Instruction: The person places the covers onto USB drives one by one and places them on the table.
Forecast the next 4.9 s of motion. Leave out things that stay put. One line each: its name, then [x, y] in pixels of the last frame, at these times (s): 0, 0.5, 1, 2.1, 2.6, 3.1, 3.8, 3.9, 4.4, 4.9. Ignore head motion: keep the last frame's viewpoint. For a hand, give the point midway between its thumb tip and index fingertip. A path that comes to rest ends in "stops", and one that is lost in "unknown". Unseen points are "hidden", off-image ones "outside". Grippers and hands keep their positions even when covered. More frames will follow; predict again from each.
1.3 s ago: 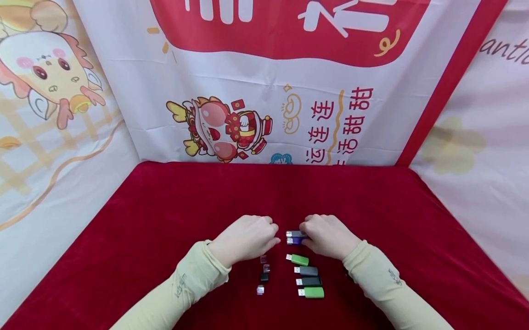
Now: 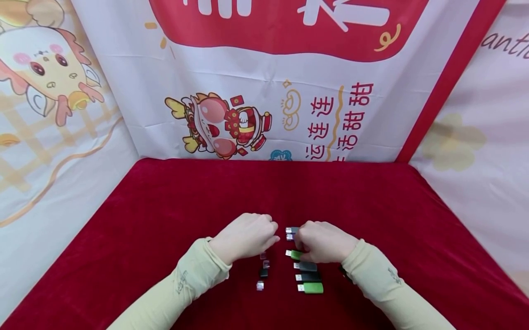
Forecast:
green USB drive: [297, 255] [295, 254] [295, 252] [300, 242] stops
left hand: [268, 238] [269, 240] [269, 240] [253, 248] [254, 254] stops
right hand: [295, 255] [293, 257] [293, 258] [298, 246] stops

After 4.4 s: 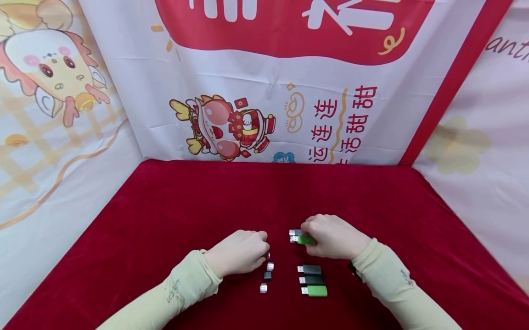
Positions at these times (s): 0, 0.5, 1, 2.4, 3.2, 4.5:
green USB drive: [304, 240] [304, 240] [304, 240] [293, 244] [290, 247] [287, 245]
clear USB cap: [267, 256] [267, 256] [268, 256] [270, 243] [275, 246] [277, 244]
left hand: [256, 256] [258, 256] [257, 255] [262, 243] [267, 248] [268, 244]
right hand: [302, 244] [302, 244] [302, 244] [291, 249] [288, 252] [286, 248]

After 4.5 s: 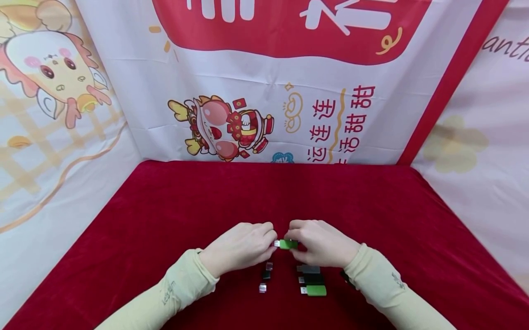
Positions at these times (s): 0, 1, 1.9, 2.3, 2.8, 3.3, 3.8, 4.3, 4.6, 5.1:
green USB drive: [287, 245] [286, 241] [285, 238] [284, 238] [284, 239] [284, 239] [287, 244] [287, 244] [287, 243] [301, 245]
clear USB cap: [276, 244] [276, 240] [277, 238] [276, 238] [276, 238] [276, 239] [280, 244] [280, 244] [280, 243] [293, 245]
right hand: [285, 248] [286, 245] [285, 243] [285, 243] [286, 243] [286, 244] [288, 249] [289, 249] [289, 248] [300, 250]

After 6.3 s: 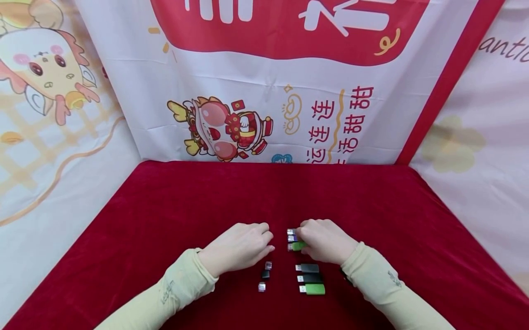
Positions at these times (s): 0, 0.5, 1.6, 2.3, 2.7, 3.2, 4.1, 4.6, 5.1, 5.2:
right hand: [297, 246] [299, 243] [309, 256] [307, 265] [307, 265] [307, 268] [308, 266] stops

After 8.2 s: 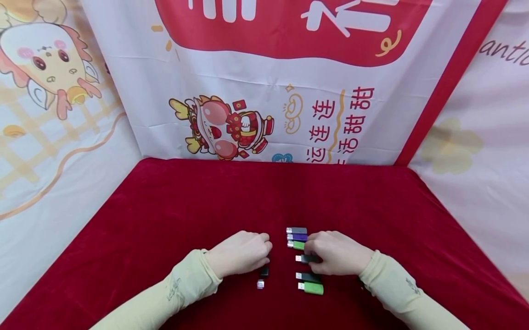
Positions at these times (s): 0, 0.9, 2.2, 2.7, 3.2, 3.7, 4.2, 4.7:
dark gray USB drive: [308, 258] [303, 256] [294, 257] [293, 258] [293, 258] [292, 254] stops
left hand: [260, 255] [263, 250] [272, 256] [272, 257] [272, 256] [274, 253] stops
right hand: [306, 261] [301, 258] [292, 260] [292, 261] [290, 262] [290, 257] stops

